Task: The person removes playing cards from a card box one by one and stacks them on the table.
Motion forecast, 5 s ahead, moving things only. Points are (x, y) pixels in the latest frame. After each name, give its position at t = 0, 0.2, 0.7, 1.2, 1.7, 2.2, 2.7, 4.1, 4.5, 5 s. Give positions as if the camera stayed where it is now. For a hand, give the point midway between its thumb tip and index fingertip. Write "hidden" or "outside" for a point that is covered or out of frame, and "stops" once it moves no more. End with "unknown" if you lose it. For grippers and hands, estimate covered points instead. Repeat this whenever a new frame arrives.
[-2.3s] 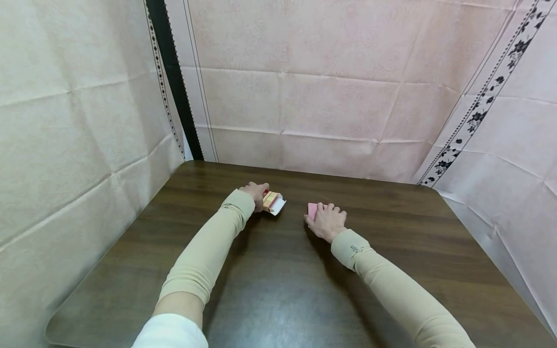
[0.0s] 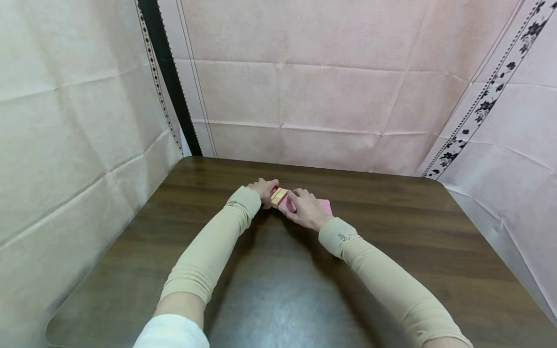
pink-backed playing card: (285, 203) (286, 203) (299, 197) (316, 198) (318, 205) (323, 205) (323, 205) (323, 205) (323, 205) hidden
pink-backed playing card: hidden hidden hidden hidden hidden hidden hidden (284, 202) (290, 201) (309, 198)
right hand: (284, 206) (287, 205) (300, 202) (313, 201) (314, 205) (311, 205) (286, 201) (281, 206) (291, 205) (307, 200)

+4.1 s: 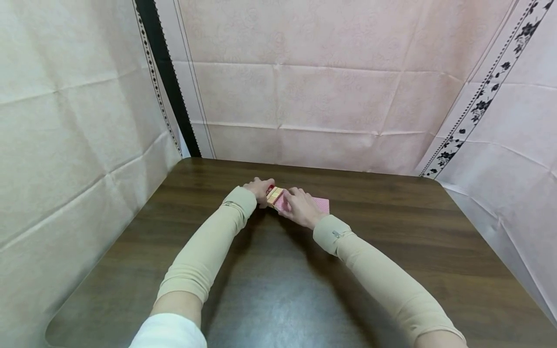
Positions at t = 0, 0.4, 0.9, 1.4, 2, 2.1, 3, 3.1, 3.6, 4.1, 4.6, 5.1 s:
pink-backed playing card: (282, 202) (288, 201) (307, 197) (315, 203) (311, 205) (318, 207) (318, 207) (318, 207) (318, 207) (318, 207) hidden hidden
pink-backed playing card: hidden hidden hidden hidden hidden hidden hidden hidden (279, 207) (281, 206) (295, 201) (310, 201)
right hand: (280, 207) (289, 205) (306, 200) (315, 203) (311, 204) (309, 201) (279, 210) (279, 210) (277, 212) (286, 210) (298, 203) (311, 205)

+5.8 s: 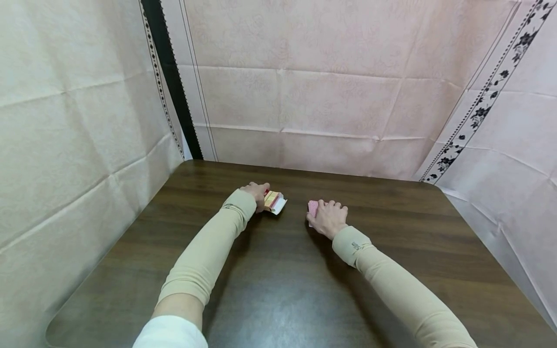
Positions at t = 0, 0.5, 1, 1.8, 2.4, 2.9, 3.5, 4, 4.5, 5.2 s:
pink-backed playing card: hidden hidden hidden hidden (285, 206) (285, 205) (285, 208) (285, 206) (287, 204) (299, 200)
right hand: (312, 209) (312, 200) (291, 202) (287, 208) (287, 207) (286, 208) (287, 210) (282, 213) (288, 209) (300, 206)

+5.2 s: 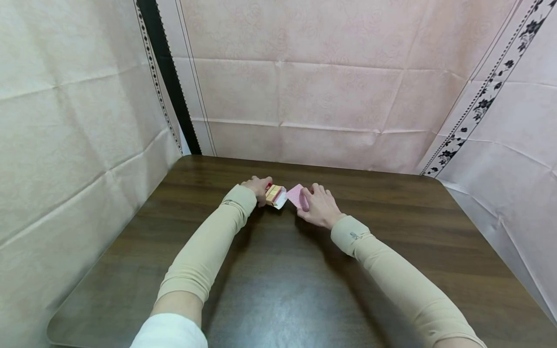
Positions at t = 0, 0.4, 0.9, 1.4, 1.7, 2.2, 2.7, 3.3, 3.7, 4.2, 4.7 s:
pink-backed playing card: (298, 196) (312, 196) (314, 201) (314, 203) (322, 203) (322, 203) (322, 203) (322, 203) (322, 203) (322, 203) hidden
pink-backed playing card: hidden hidden hidden hidden hidden hidden hidden (286, 202) (285, 204) (286, 201) (304, 196)
left hand: (263, 196) (262, 196) (263, 196) (263, 196) (263, 196) (267, 197) (274, 199) (269, 198) (269, 197) (263, 197) (263, 196)
right hand: (299, 201) (310, 200) (313, 204) (312, 204) (311, 202) (287, 202) (287, 208) (284, 207) (281, 206) (288, 205) (304, 198)

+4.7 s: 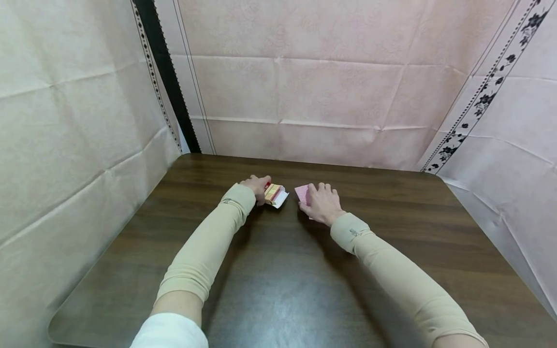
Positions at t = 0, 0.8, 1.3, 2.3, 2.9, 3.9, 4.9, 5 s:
pink-backed playing card: (304, 194) (314, 200) (314, 201) (324, 201) (324, 201) (324, 201) hidden hidden
pink-backed playing card: hidden hidden hidden hidden (285, 201) (290, 200) (314, 200) (314, 201)
right hand: (303, 196) (312, 201) (312, 201) (284, 206) (283, 205) (290, 204) (313, 202) (312, 203)

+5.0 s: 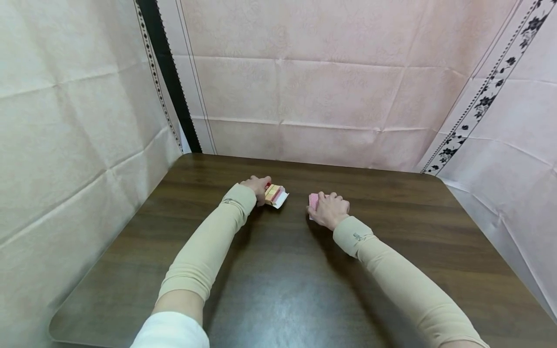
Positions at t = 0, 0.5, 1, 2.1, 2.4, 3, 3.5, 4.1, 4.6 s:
pink-backed playing card: hidden hidden hidden (284, 201) (284, 200) (302, 193) (316, 198) (317, 204) (317, 204)
right hand: (312, 203) (313, 205) (293, 195) (278, 204) (284, 204) (302, 196) (315, 199) (306, 195) (284, 202)

